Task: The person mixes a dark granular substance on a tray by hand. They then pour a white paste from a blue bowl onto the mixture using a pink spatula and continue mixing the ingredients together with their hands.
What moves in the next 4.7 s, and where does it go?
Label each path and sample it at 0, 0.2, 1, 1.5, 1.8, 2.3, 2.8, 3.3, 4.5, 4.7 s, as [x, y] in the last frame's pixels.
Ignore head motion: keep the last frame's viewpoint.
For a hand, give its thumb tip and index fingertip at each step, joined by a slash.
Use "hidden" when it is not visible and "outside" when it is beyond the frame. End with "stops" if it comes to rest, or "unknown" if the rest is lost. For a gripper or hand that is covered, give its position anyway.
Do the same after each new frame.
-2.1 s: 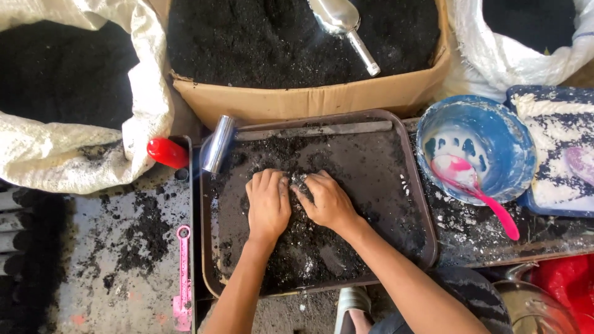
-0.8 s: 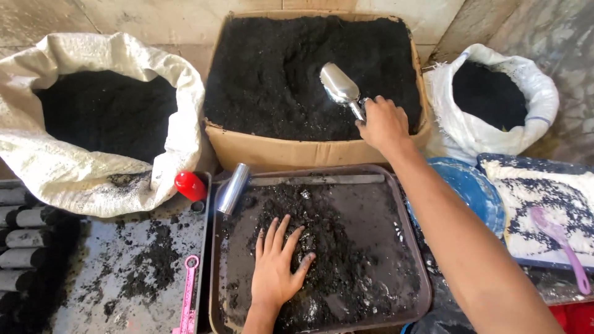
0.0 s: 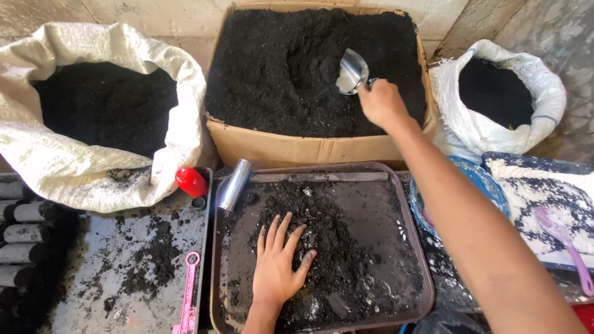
metal scoop: [355, 74] [335, 73] [363, 96] [347, 222] [347, 226] [344, 106] [352, 105] stops
left hand: [314, 251]/[305, 226] [314, 250]/[304, 226] [304, 246]/[298, 218] [290, 241]/[288, 217] [288, 242]/[287, 218] [331, 282]/[326, 235] [311, 256]/[312, 236] [331, 271]/[312, 218] [292, 222]/[286, 225] [291, 223]/[286, 231]
right hand: [359, 87]/[364, 106] [338, 81]/[344, 97] [392, 120]/[376, 132] [385, 242]/[390, 245] [388, 246]/[388, 237] [359, 138]/[374, 127] [338, 245]/[337, 218] [311, 297]/[309, 229] [297, 239]/[300, 207] [301, 239]/[303, 202]

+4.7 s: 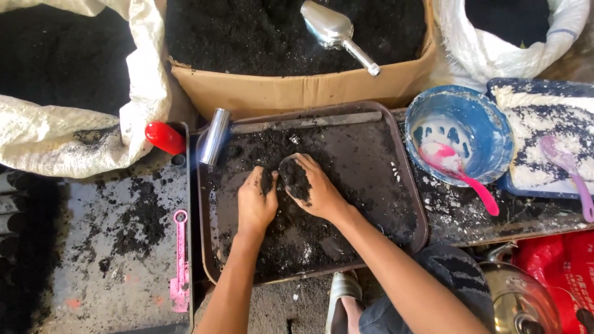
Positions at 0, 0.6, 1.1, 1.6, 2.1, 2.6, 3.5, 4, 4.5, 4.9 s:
long gray rod: [306, 122] [306, 122] [306, 122] [306, 122] [306, 122] [306, 122] [306, 122] [306, 122] [305, 122] [309, 135]
left hand: [276, 175]/[271, 184] [274, 162]/[263, 144] [279, 171]/[284, 166] [290, 209]/[278, 177] [290, 205]/[278, 178] [288, 205]/[277, 179] [288, 205]/[277, 180] [261, 196]/[252, 174] [261, 197]/[256, 176] [258, 146]/[257, 120]
right hand: [289, 190]/[288, 152] [316, 168]/[317, 153] [313, 176]/[306, 173] [348, 201]/[333, 192] [332, 186]/[331, 177] [362, 215]/[361, 187] [346, 202]/[352, 205] [278, 161]/[282, 152] [317, 139]/[318, 116] [330, 143]/[328, 126]

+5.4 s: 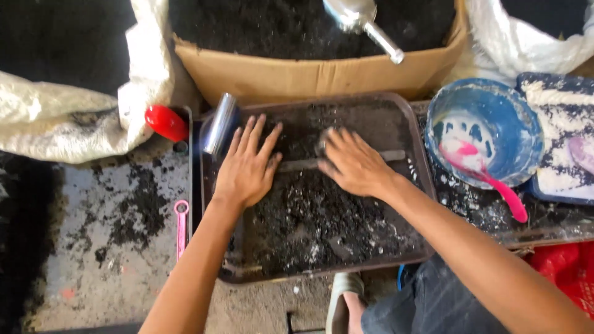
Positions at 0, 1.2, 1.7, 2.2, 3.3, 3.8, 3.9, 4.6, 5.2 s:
long gray rod: [316, 163] [312, 173] [312, 173] [316, 194] [312, 184] [315, 178] [314, 171] [320, 193] [325, 208]
left hand: [279, 156]/[280, 126] [285, 159]/[273, 132] [286, 164]/[279, 133] [295, 203]/[281, 170] [297, 183]/[285, 150] [298, 176]/[283, 148] [292, 161]/[279, 133] [305, 206]/[292, 173] [311, 238]/[303, 203]
right hand: [321, 168]/[326, 147] [312, 160]/[308, 129] [310, 160]/[307, 127] [320, 206]/[317, 170] [315, 179]/[309, 147] [310, 178]/[309, 145] [308, 161]/[305, 129] [320, 198]/[317, 162] [347, 188]/[343, 157]

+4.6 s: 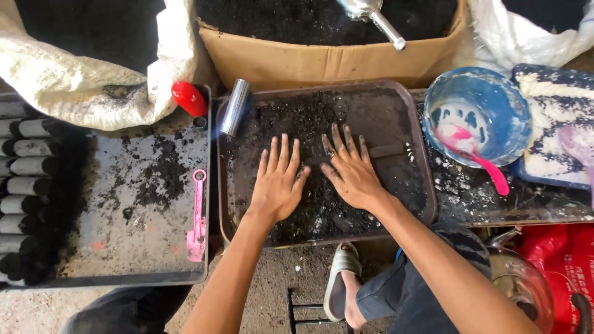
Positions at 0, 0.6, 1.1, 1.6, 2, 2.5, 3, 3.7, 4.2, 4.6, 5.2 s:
long gray rod: [323, 160] [326, 172] [329, 177] [332, 165] [330, 105] [333, 91] stops
left hand: [309, 171]/[298, 143] [313, 199]/[308, 169] [316, 205]/[301, 170] [255, 174]/[238, 153] [270, 128]/[259, 101] [298, 130]/[292, 107] [292, 160]/[281, 127] [290, 159]/[280, 134] [283, 158]/[282, 143] [282, 159]/[282, 145] [289, 159]/[280, 138]
right hand: [322, 166]/[321, 134] [347, 158]/[345, 130] [339, 182]/[337, 151] [349, 176]/[357, 166] [348, 115]/[361, 106] [332, 143]/[357, 118] [297, 198]/[291, 153] [299, 156]/[299, 134] [300, 159]/[304, 157] [304, 192]/[311, 177] [289, 155]/[297, 135]

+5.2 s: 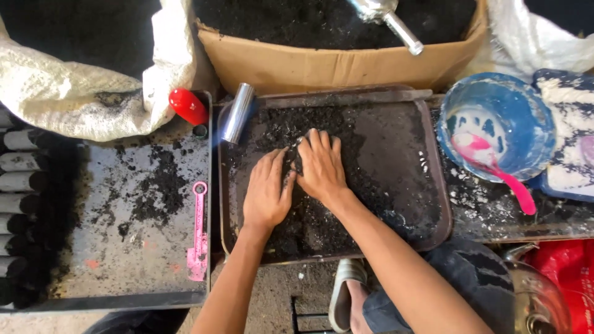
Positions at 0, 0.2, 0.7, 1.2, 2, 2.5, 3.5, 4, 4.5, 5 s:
left hand: [295, 174]/[285, 151] [287, 169]/[275, 152] [284, 167]/[273, 150] [288, 171]/[278, 154] [282, 171]/[280, 150] [280, 172]/[279, 156] stops
right hand: [294, 167]/[302, 146] [296, 179]/[305, 146] [286, 167]/[291, 141] [297, 192]/[309, 190] [287, 144]/[295, 141] [297, 173]/[303, 170] [301, 162]/[302, 144] [295, 139]/[287, 126] [308, 190]/[314, 175] [301, 169]/[295, 155]

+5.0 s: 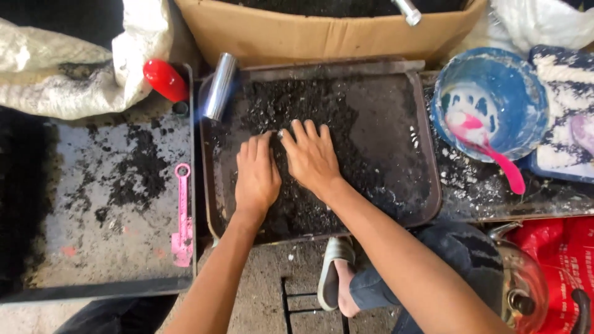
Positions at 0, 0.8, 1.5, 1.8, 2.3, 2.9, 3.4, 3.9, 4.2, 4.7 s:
left hand: [268, 152]/[271, 133] [272, 148]/[268, 130] [275, 148]/[268, 133] [274, 148]/[262, 130] [274, 148]/[263, 130] [290, 140]/[264, 105] [300, 118]/[291, 100] [317, 131]/[302, 120] [338, 210]/[285, 152] [320, 148]/[304, 108]
right hand: [291, 149]/[284, 134] [326, 230]/[355, 162] [289, 149]/[295, 99] [290, 147]/[288, 113] [286, 150]/[291, 151] [305, 188]/[300, 151] [344, 146]/[337, 128] [357, 137]/[341, 128] [344, 143]/[338, 134] [340, 139]/[340, 124]

